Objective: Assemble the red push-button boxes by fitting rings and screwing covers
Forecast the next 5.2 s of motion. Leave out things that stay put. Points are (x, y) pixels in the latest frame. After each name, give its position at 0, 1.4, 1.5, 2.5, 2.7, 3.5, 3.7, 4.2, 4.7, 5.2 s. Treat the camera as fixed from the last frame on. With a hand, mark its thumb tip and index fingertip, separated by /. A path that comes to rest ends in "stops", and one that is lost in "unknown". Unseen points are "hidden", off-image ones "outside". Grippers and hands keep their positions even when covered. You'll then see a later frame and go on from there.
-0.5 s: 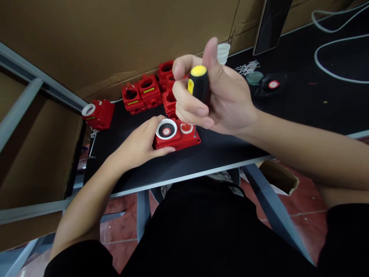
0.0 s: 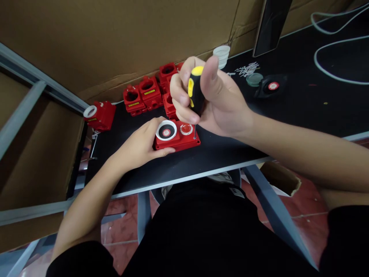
right hand: (172, 63)/(190, 92) (200, 19)/(185, 88) (192, 28)/(184, 93) (173, 49)/(184, 91) (203, 17)/(183, 91) (197, 48)/(182, 93) (214, 13)/(178, 97) (201, 3)/(200, 91) outside/(186, 97) (202, 10)/(185, 90)

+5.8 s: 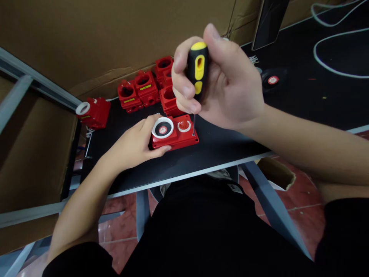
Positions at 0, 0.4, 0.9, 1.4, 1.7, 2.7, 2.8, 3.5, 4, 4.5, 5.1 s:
black and yellow screwdriver: (198, 76) (199, 77) (199, 79) (198, 79) (203, 74) (207, 123) (211, 129) (205, 125) (257, 39) (258, 48) (208, 86)
right hand: outside/(179, 66) (201, 12)/(186, 71) outside/(189, 78) (194, 25)/(181, 71) (188, 8)/(204, 67) (195, 135)/(194, 132) (199, 137)/(197, 132) (197, 128)/(192, 130) (229, 43)/(243, 52) (239, 54)/(247, 61) (197, 95)/(194, 92)

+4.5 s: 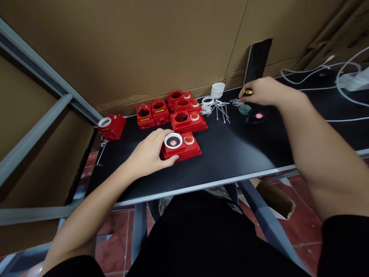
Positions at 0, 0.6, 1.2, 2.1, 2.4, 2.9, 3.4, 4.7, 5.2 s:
black and yellow screwdriver: (248, 92) (212, 115) (205, 138) (206, 143) stops
red box cover: (182, 145) (182, 144) (163, 126) (144, 150) (145, 149) stops
white plastic ring: (173, 141) (173, 140) (150, 122) (135, 148) (137, 148) stops
black round knob with red label: (173, 142) (173, 142) (173, 142) (174, 144) (174, 145) (205, 100) (258, 114) (253, 116) (253, 116)
left hand: (177, 157)/(173, 137) (178, 157)/(172, 137) (160, 140)/(150, 121) (138, 159)/(137, 148) (139, 159)/(138, 148) (140, 157)/(138, 148) stops
right hand: (235, 93)/(241, 99) (202, 120)/(200, 117) (201, 142)/(197, 141) (178, 154)/(172, 149) (179, 152)/(172, 149) (208, 113)/(201, 106) (262, 123)/(268, 119) unknown

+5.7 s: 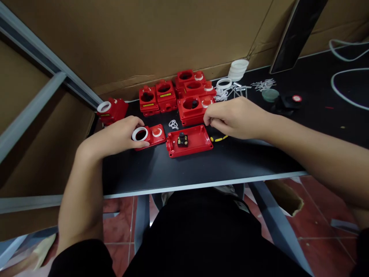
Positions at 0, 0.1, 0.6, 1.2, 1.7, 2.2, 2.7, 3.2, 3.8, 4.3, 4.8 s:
red box cover: (149, 136) (148, 136) (132, 114) (168, 124) (173, 130) (178, 133) (178, 131) (177, 130) (174, 127) (173, 127) (175, 131)
white plastic ring: (140, 134) (139, 133) (133, 107) (170, 121) (179, 128) (185, 131) (184, 130) (181, 127) (179, 126) (178, 125) (180, 128)
left hand: (148, 144)/(143, 131) (145, 142)/(140, 131) (142, 124)/(130, 102) (177, 139)/(154, 112) (186, 146)/(166, 122) (193, 151)/(172, 127) (192, 150)/(175, 123) (191, 149)/(171, 119) (186, 143)/(169, 119) (191, 150)/(166, 120) (191, 160)/(164, 125)
right hand: (211, 120)/(208, 127) (214, 119)/(209, 126) (213, 116)/(208, 118) (204, 129)/(203, 123) (182, 140)/(187, 122) (180, 144)/(195, 123) (180, 144)/(189, 121) (173, 145)/(194, 127) (173, 136)/(186, 124) (176, 138)/(184, 121) (181, 139)/(183, 125)

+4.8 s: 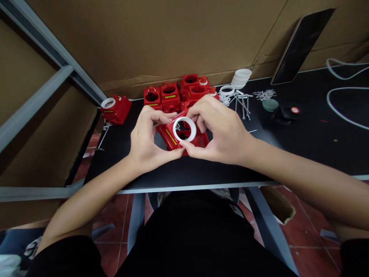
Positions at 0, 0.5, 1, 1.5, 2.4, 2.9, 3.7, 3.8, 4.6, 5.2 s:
red box cover: (179, 132) (189, 144) (181, 128) (191, 127) (193, 135) stops
white plastic ring: (184, 129) (192, 141) (178, 121) (181, 123) (187, 131) stops
left hand: (192, 161)/(169, 125) (189, 163)/(167, 131) (180, 145)/(162, 115) (183, 148)/(174, 119) (188, 154)/(183, 126) stops
right hand: (184, 140)/(187, 127) (197, 153)/(186, 135) (190, 142)/(192, 114) (190, 141)/(187, 115) (200, 129)/(192, 128) (200, 127)/(191, 126) (200, 136)/(187, 126) (198, 139)/(186, 125) (197, 140)/(185, 128) (197, 140)/(185, 128)

